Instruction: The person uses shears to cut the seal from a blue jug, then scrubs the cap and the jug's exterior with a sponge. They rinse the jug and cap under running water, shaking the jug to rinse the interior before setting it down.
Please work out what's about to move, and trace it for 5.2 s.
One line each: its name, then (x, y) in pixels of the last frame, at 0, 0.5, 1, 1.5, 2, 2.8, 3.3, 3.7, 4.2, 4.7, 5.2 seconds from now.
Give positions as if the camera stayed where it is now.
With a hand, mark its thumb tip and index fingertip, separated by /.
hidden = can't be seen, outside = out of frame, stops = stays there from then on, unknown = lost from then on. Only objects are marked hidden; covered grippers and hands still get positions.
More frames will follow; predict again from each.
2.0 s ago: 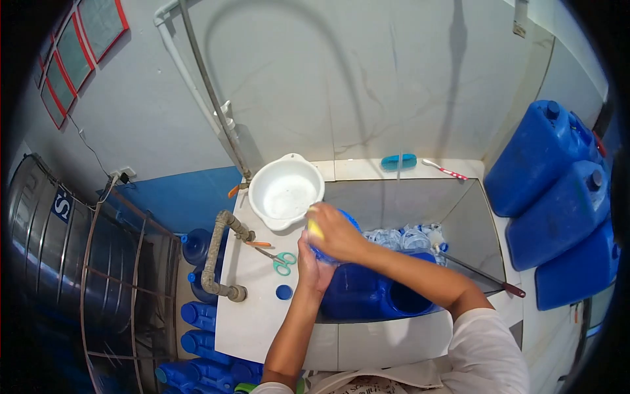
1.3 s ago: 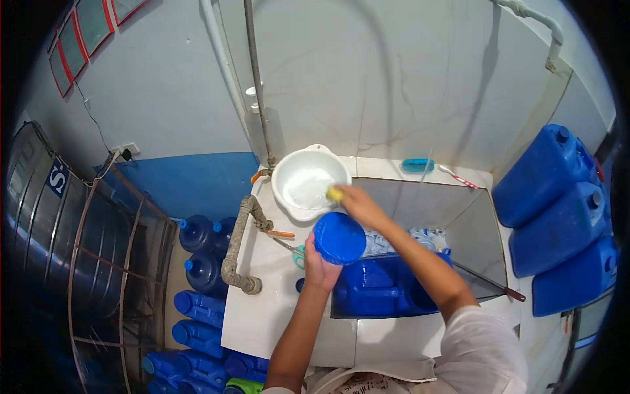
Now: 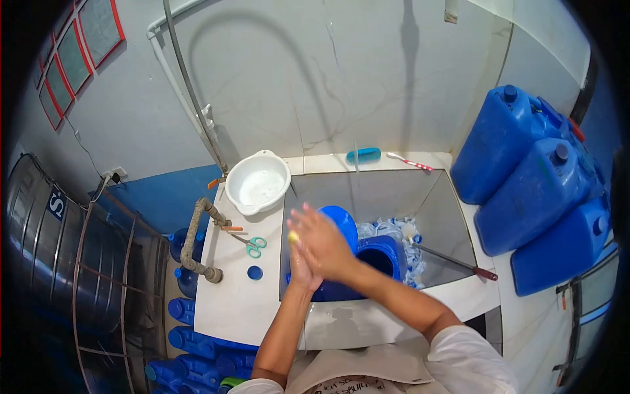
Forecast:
large blue wide-mouth jug: (360, 268) (360, 268) (360, 268) (360, 268) (362, 245) (368, 229) (355, 231) (340, 246) (341, 246) (343, 247) (363, 238)
round blue jug cap: (337, 229) (334, 236) (302, 229) (254, 278) stops
yellow sponge: (293, 237) (291, 244) (303, 241) (351, 209) (383, 187) (378, 179) (359, 200) (346, 214) (373, 222) (383, 231) (372, 200)
left hand: (286, 228)/(311, 213) (273, 236)/(315, 219) (282, 235)/(304, 226) (224, 269)/(217, 267) (345, 241)/(337, 231) (359, 213)/(348, 219) (322, 221)/(316, 238) (307, 234)/(308, 254) (307, 233)/(307, 252) (306, 234)/(307, 246) (348, 225)/(341, 234)
right hand: (305, 237)/(299, 217) (301, 232)/(303, 229) (306, 246)/(308, 223) (346, 259)/(352, 253) (390, 188)/(385, 189) (377, 186)/(376, 182) (341, 254)/(338, 249) (349, 221)/(348, 217) (367, 230)/(368, 223) (371, 234)/(372, 227) (366, 206)/(372, 187)

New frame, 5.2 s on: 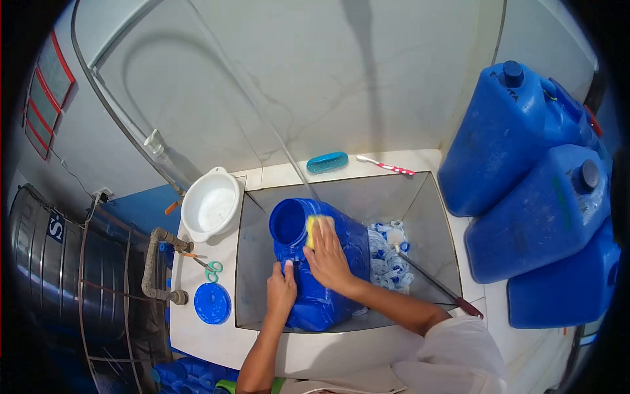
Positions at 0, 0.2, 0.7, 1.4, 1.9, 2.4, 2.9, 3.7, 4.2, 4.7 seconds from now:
large blue wide-mouth jug: (321, 264) (331, 263) (358, 257) (355, 266) (339, 276) (313, 267) (310, 269) (313, 266) (316, 268) (317, 261)
yellow sponge: (317, 230) (333, 194) (387, 231) (364, 210) (349, 216) (334, 259) (327, 287) (306, 233) (312, 261) (330, 241)
left hand: (290, 259)/(287, 266) (314, 261)/(305, 262) (350, 236)/(338, 217) (359, 240)/(349, 220) (338, 262)/(330, 242) (268, 244)/(267, 243) (262, 245)/(263, 250) (269, 238)/(271, 240) (291, 238)/(282, 227) (280, 226)/(272, 221)
right hand: (310, 237)/(317, 213) (340, 196)/(341, 183) (389, 233)/(379, 230) (374, 214)/(375, 204) (360, 216)/(355, 216) (332, 260)/(336, 245) (328, 290)/(328, 276) (306, 239)/(306, 224) (314, 268)/(310, 260) (335, 251)/(330, 228)

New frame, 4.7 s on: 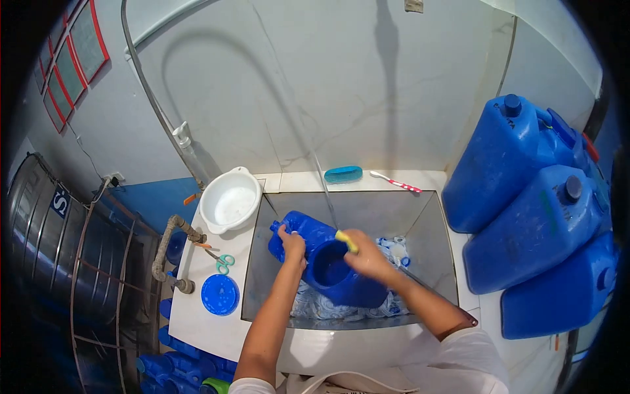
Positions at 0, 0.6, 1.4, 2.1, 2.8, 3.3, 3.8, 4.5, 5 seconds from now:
large blue wide-mouth jug: (329, 261) (339, 254) (355, 288) (338, 359) (341, 351) (347, 338) (350, 334) (356, 331) (342, 339)
yellow sponge: (345, 240) (335, 225) (392, 260) hidden hidden hidden hidden hidden hidden
left hand: (297, 226)/(289, 221) (320, 235)/(307, 237) (356, 287)/(350, 274) outside (332, 392)/(331, 392) (357, 364)/(358, 361) (351, 374)/(350, 374) (335, 385)/(333, 386) (341, 365)/(337, 364)
right hand: (349, 250)/(346, 229) (342, 225)/(344, 211) (403, 256)/(399, 250) (360, 319)/(361, 309) (375, 321)/(375, 312) (402, 341)/(405, 333) (393, 352)/(390, 345) (355, 327)/(358, 315) (390, 333)/(387, 322)

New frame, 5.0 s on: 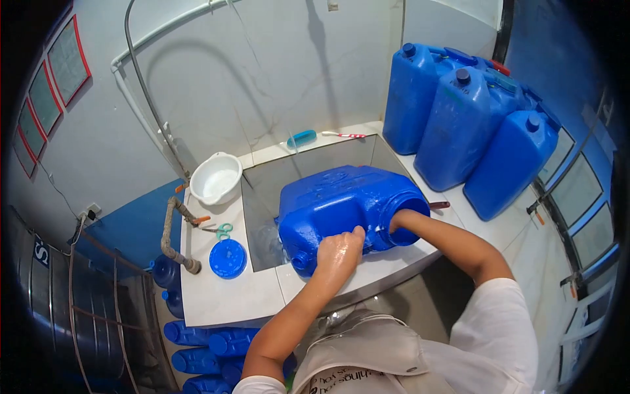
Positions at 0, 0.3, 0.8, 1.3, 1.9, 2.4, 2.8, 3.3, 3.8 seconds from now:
large blue wide-mouth jug: (348, 212) (330, 200) (322, 191) (313, 183) (318, 175) (330, 170) (322, 180) (304, 216) (303, 225)
yellow sponge: hidden (404, 185) (420, 224) stops
pink and white toothbrush: (345, 135) (345, 135) (345, 135) (345, 135) (339, 134) (354, 122) (350, 129) (342, 130) (342, 130)
mint-handled scissors: (219, 230) (219, 230) (219, 230) (219, 230) (219, 230) (219, 230) (219, 230) (219, 230) (242, 215)
left hand: (356, 241)/(353, 238) (329, 208)/(321, 200) (308, 186)/(293, 187) (294, 175)/(283, 176) (318, 167)/(306, 167) (334, 163)/(325, 161) (318, 170)/(313, 184) (285, 212)/(284, 216) (286, 227)/(257, 237)
right hand: (383, 226)/(377, 220) (416, 193)/(415, 187) (302, 126)/(301, 134) (289, 140)/(286, 144) (344, 128)/(345, 126) (367, 126)/(360, 122) (360, 130)/(354, 126) (233, 209)/(236, 208) (240, 211)/(235, 210)

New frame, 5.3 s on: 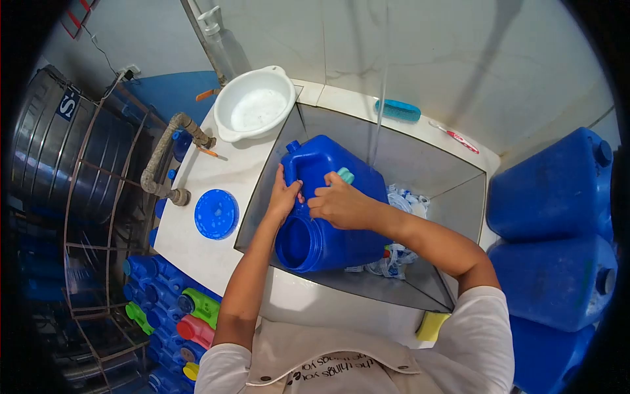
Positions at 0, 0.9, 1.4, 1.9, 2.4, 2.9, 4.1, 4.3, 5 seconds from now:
large blue wide-mouth jug: (333, 204) (334, 206) (334, 206) (334, 206) (331, 205) (330, 208) (346, 203) stops
mint-handled scissors: (337, 181) (339, 184) (351, 200) (355, 205) (349, 205) (360, 232) (424, 211) (424, 226) (428, 221)
left hand: (302, 179)/(281, 161) (303, 180)/(284, 162) (302, 179)/(282, 162) (303, 179)/(282, 162) (302, 179)/(281, 162) (303, 179)/(282, 160) (320, 158)/(286, 153) (321, 154)/(286, 150) (326, 144)/(289, 143)
right hand: (321, 212)/(321, 213) (322, 216)/(324, 216) (328, 228)/(328, 226) (329, 231)/(329, 230) (328, 233)/(329, 231) (329, 255)/(330, 251) (390, 217)/(388, 208) (386, 227)/(385, 219) (392, 216)/(393, 208)

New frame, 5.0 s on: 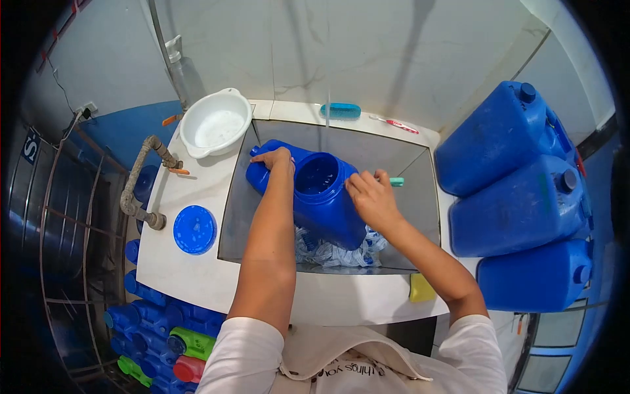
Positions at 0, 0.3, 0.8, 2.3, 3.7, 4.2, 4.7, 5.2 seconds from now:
large blue wide-mouth jug: (312, 195) (311, 195) (309, 200) (298, 216) (238, 201) (222, 197) (244, 185) (264, 191)
pink and white toothbrush: (395, 123) (395, 123) (395, 123) (241, 110) (381, 161) (374, 140) (412, 130) (412, 123)
left hand: (284, 150)/(250, 155) (284, 150)/(253, 160) (280, 164)/(249, 163) (279, 226)/(264, 214) (141, 225)/(131, 214) (133, 220)/(120, 208) (170, 237)/(163, 237) (205, 258)/(197, 255)
right hand: (355, 186)/(354, 180) (354, 183)/(354, 178) (349, 194)/(344, 188) (251, 114)/(249, 111) (394, 170)/(387, 160) (375, 150)/(367, 141) (396, 119)/(396, 116) (331, 123)/(325, 119)

